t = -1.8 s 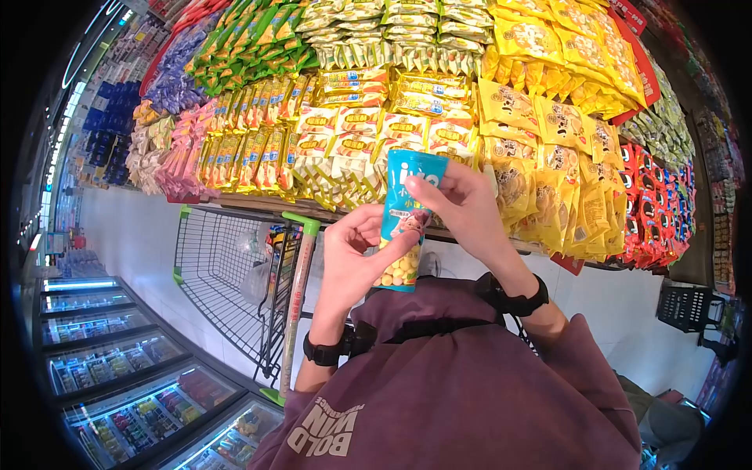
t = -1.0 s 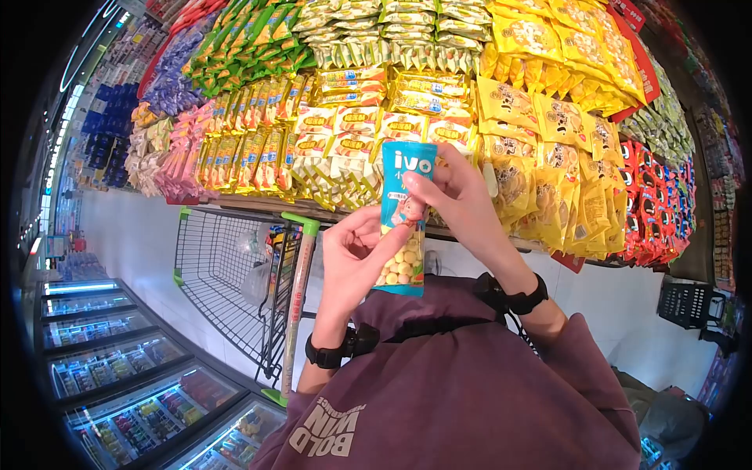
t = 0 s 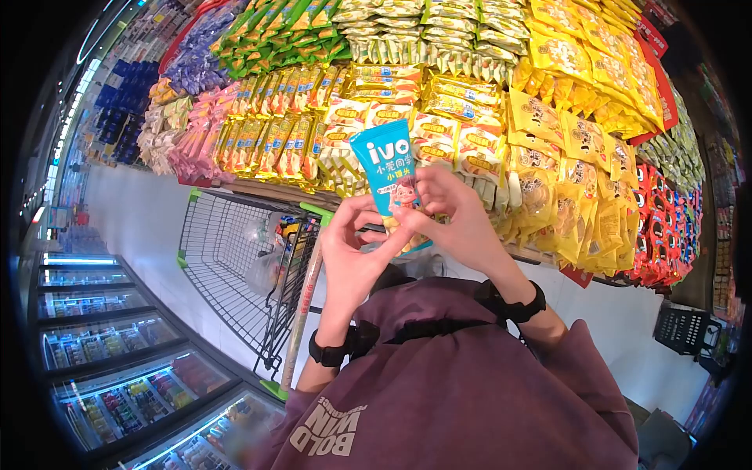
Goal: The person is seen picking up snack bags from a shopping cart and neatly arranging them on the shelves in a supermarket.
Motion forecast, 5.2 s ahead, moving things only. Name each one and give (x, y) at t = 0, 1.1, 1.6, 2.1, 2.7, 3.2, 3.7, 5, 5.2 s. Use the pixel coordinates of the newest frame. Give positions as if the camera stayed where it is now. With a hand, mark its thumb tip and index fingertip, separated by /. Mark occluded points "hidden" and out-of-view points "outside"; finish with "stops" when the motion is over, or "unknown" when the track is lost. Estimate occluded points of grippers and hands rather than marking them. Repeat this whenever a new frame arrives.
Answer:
teal ivo snack bag: (396, 188) (286, 163) (251, 169) (245, 164) (218, 135) (179, 159) (204, 168) (340, 100) (351, 93)
wire shopping cart with green trim: (249, 270) (235, 254) (227, 253) (223, 247) (220, 240) (210, 244) stops
left hand: (408, 227)/(386, 196) (321, 290)/(309, 267) (293, 284)/(286, 261) (267, 275)/(263, 256) (257, 266)/(247, 251) (167, 159)/(180, 143) (207, 179)/(210, 160) (300, 87)/(320, 93) (298, 77)/(328, 84)
right hand: (402, 216)/(406, 181) (285, 175)/(294, 156) (249, 182)/(255, 162) (243, 177)/(251, 159) (215, 149)/(229, 121) (180, 181)/(193, 148) (215, 182)/(223, 159) (361, 128)/(370, 83) (377, 124)/(388, 80)

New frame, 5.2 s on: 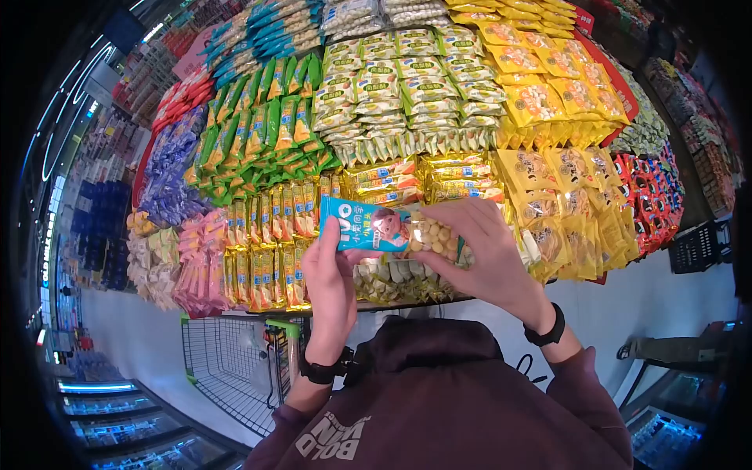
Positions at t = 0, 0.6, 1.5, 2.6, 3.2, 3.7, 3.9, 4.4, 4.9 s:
teal ivo snack bag: (390, 230) (326, 239) (238, 255) (228, 277) (214, 277) (201, 279) (203, 268) (200, 249) (190, 236)
wire shopping cart with green trim: (237, 370) (237, 370) (237, 370) (237, 370) (237, 370) (237, 370) (237, 370) (217, 357) (205, 357)
left hand: (325, 221)/(357, 221) (263, 246)/(288, 240) (208, 269)/(215, 258) (217, 293)/(207, 283) (200, 284)/(198, 273) (199, 304)/(201, 303) (242, 341)/(237, 347) (261, 358)/(251, 349) (255, 351)/(246, 344)
right hand: (427, 255)/(429, 213) (388, 239)/(388, 207) (287, 237)/(284, 237) (264, 266)/(255, 253) (233, 275)/(222, 237) (217, 294)/(201, 268) (216, 286)/(204, 258) (213, 262)/(201, 236) (204, 249)/(190, 224)

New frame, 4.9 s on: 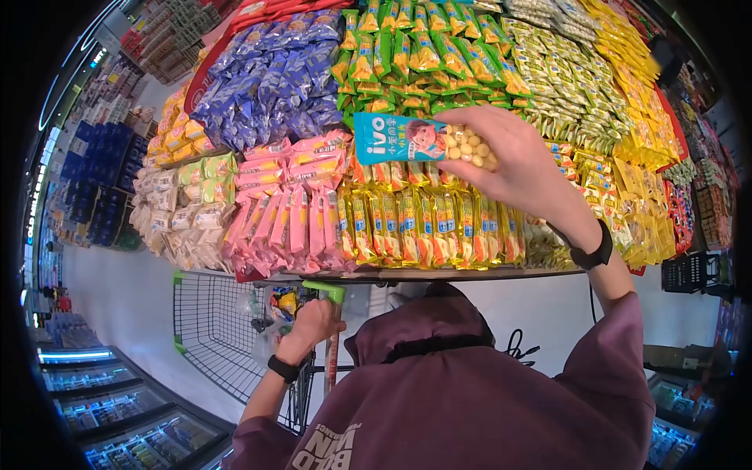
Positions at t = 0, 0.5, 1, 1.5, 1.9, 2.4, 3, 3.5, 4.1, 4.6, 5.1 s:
teal ivo snack bag: (425, 141) (471, 113) (491, 80) (529, 48) (490, 31) (419, 8) outside outside stops
left hand: (343, 326)/(328, 318) (418, 286)/(385, 288) (480, 82)/(462, 76) (514, 44)/(492, 41) (472, 20)/(452, 22) outside/(389, 2) outside outside outside outside outside
right hand: (449, 167)/(448, 123) (499, 141)/(493, 90) (527, 107)/(520, 54) (566, 74)/(562, 34) (542, 60)/(527, 19) (458, 26)/outside outside outside outside outside outside

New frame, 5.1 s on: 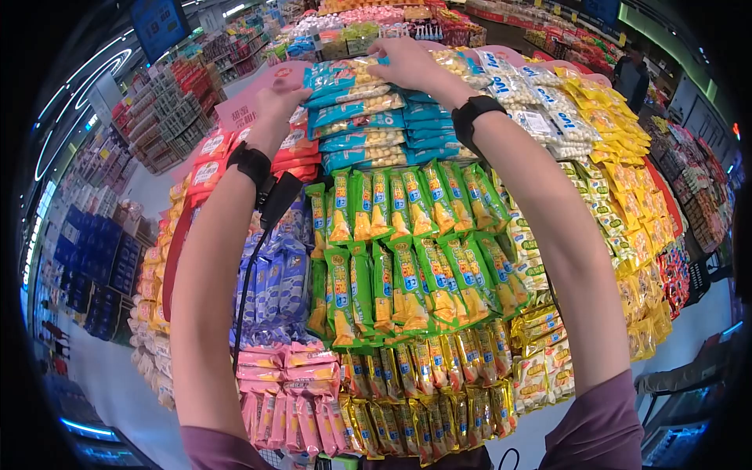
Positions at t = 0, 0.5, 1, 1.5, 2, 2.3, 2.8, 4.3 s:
left hand: (310, 90)/(301, 88) (318, 90)/(308, 98) (339, 119)/(302, 101) (335, 115)/(304, 104) (333, 113)/(303, 100) (336, 115)/(306, 103) (340, 107)/(295, 86) (400, 117)/(384, 68)
right hand: (365, 66)/(370, 50) (360, 79)/(360, 77) (368, 111)/(369, 84) (371, 111)/(368, 83) (382, 113)/(372, 81) (376, 106)/(370, 82) (380, 75)/(379, 52) (411, 82)/(398, 54)

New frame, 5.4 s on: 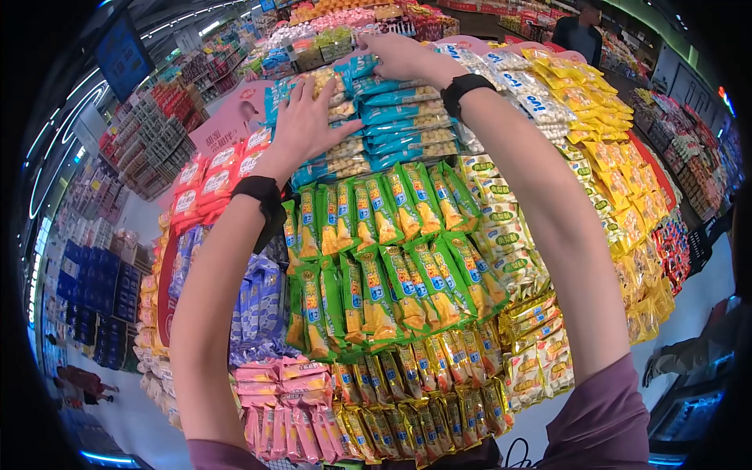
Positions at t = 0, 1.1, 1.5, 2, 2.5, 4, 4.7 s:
left hand: (355, 123)/(332, 78) (341, 122)/(306, 76) (374, 123)/(360, 77) (400, 121)/(385, 72) (339, 69)/(284, 63) (299, 148)/(295, 133) (448, 339)/(436, 298)
right hand: (379, 66)/(363, 44) (395, 46)/(395, 35) (403, 50)/(412, 42) (430, 51)/(439, 66) (424, 56)/(444, 49) (463, 179)/(452, 117) (505, 328)/(493, 292)

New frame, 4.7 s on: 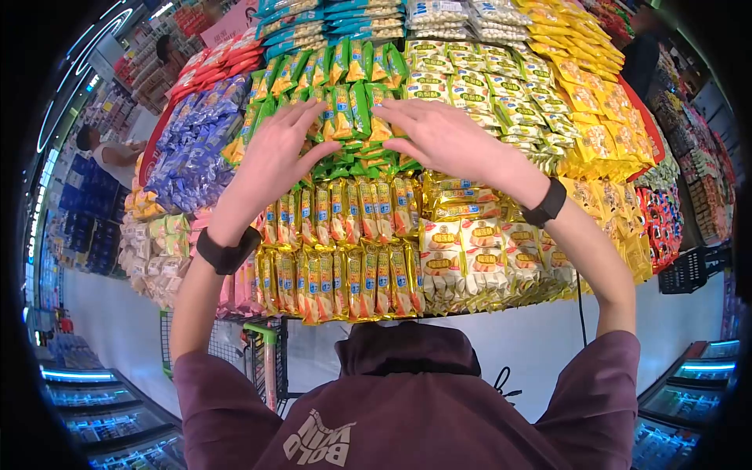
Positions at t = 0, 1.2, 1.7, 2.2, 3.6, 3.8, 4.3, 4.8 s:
wire shopping cart with green trim: (229, 352) (229, 352) (229, 352) (229, 352) (229, 352) (229, 352) (227, 386) (233, 390)
left hand: (332, 144)/(324, 103) (352, 138)/(350, 110) (350, 137)/(349, 106) (354, 140)/(354, 108) (353, 341)/(350, 332) (332, 367)/(331, 359) (278, 408)/(265, 396) (274, 409)/(264, 401)
right hand: (389, 144)/(380, 109) (372, 139)/(367, 111) (367, 137)/(364, 108) (376, 149)/(367, 107) (363, 353)/(339, 321) (334, 382)/(311, 356) (284, 382)/(262, 376) (280, 385)/(264, 380)

